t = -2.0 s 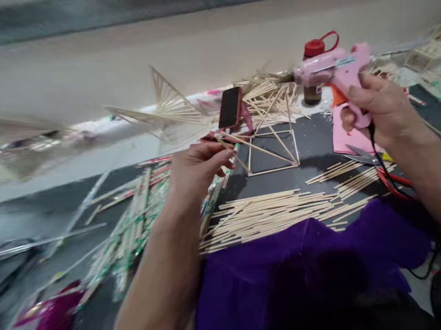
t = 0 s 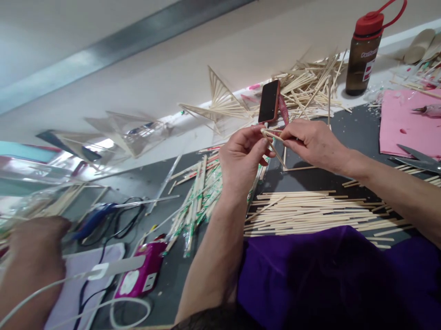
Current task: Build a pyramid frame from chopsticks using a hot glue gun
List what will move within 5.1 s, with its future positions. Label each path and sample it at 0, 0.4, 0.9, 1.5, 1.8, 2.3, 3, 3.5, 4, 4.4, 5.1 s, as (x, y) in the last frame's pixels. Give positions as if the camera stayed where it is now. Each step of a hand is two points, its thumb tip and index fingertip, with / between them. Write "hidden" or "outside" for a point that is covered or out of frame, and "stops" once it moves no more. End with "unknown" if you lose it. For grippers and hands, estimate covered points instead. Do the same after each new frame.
chopstick pyramid frame: (298, 149) (298, 149) (298, 150) (297, 150) (298, 151) (297, 151) (297, 150) (302, 145) (304, 145) (309, 141) (304, 141)
left hand: (272, 137)/(264, 129) (271, 138)/(264, 130) (270, 138)/(265, 129) (270, 138)/(266, 129) (270, 138)/(266, 129) (270, 138)/(266, 130) (272, 140)/(266, 129) (278, 141)/(264, 128) (266, 145)/(263, 139) (327, 187)/(323, 195) (325, 186)/(314, 189)
right hand: (283, 141)/(280, 147) (282, 141)/(280, 147) (280, 140)/(280, 148) (278, 139)/(280, 147) (276, 140)/(280, 148) (277, 139)/(281, 147) (283, 140)/(281, 146) (311, 105)/(305, 117) (312, 122)/(312, 120) (324, 100)/(324, 111) (340, 127)/(336, 132)

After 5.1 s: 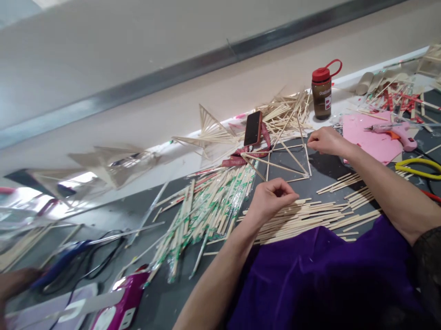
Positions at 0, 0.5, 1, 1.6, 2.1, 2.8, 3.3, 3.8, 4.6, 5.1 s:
left hand: (299, 195)/(290, 198) (286, 189)/(294, 187) (291, 184)/(293, 187) (296, 185)/(301, 182) (307, 196)/(303, 203) (308, 198)/(307, 207) (307, 196)/(312, 198) (294, 181)/(298, 184) (296, 140)/(285, 128) (289, 135)/(273, 120)
right hand: (310, 145)/(309, 149) (315, 152)/(311, 154) (310, 155)/(308, 158) (303, 149)/(301, 153) (316, 180)/(312, 180) (336, 122)/(329, 121) (311, 127)/(309, 130) (290, 149)/(288, 154) (292, 152)/(291, 157) (294, 152)/(288, 157)

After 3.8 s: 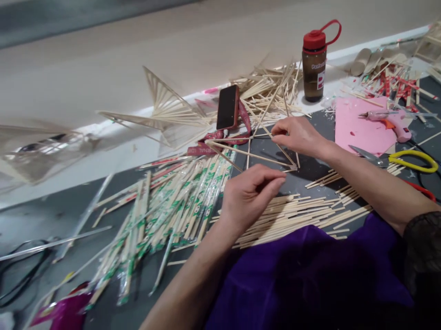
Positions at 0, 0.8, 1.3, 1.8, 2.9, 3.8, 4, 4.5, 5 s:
chopstick pyramid frame: (266, 148) (278, 154) (275, 154) (274, 154) (272, 149) stops
left hand: (280, 179)/(285, 181) (284, 127)/(269, 110) (275, 120)/(254, 99) (279, 120)/(268, 108) (280, 120)/(265, 103) (268, 111)/(252, 93) (265, 110)/(252, 93) (268, 108)/(258, 92) (271, 98)/(266, 95)
right hand: (275, 137)/(273, 144) (278, 141)/(277, 148) (280, 141)/(273, 148) (285, 142)/(279, 146) (302, 157)/(297, 159) (285, 110)/(284, 124) stops

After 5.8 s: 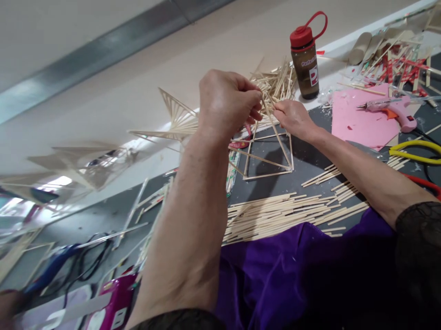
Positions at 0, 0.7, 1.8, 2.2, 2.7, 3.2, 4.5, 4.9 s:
left hand: (257, 99)/(262, 100) (244, 104)/(249, 107) (248, 179)/(248, 175) (264, 183)/(263, 182) (230, 97)/(233, 81) (258, 90)/(269, 76) (258, 88)/(258, 81) (262, 82)/(257, 80)
right hand: (275, 110)/(274, 123) (280, 112)/(281, 116) (258, 124)/(261, 132) (263, 115)/(265, 122) (270, 113)/(272, 121) (271, 108)/(272, 118) (272, 108)/(272, 112) (273, 108)/(271, 113)

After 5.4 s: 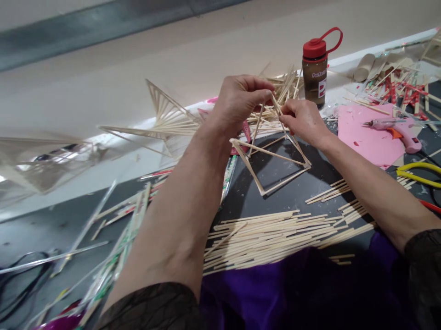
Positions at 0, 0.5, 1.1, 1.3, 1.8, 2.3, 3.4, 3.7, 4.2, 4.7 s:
pink hot glue gun: (398, 127) (398, 127) (398, 127) (398, 127) (398, 127) (398, 127) (398, 127) (398, 127) (398, 127) (375, 113)
right hand: (284, 118)/(282, 122) (281, 116)/(279, 121) (282, 116)/(279, 122) (282, 116)/(279, 122) (281, 116)/(279, 122) (282, 116)/(279, 122) (279, 116)/(278, 122) (283, 101)/(284, 114) (393, 106)/(398, 115) unknown

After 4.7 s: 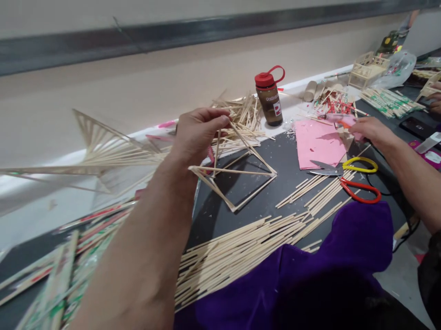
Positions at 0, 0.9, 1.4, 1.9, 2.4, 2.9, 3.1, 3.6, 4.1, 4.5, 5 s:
pink hot glue gun: (317, 126) (260, 104) (262, 108) (265, 110) (265, 113) stops
chopstick pyramid frame: (236, 168) (235, 175) stops
left hand: (235, 119)/(230, 115) (227, 128)/(226, 117) (227, 131)/(231, 126) (227, 132)/(230, 128) stops

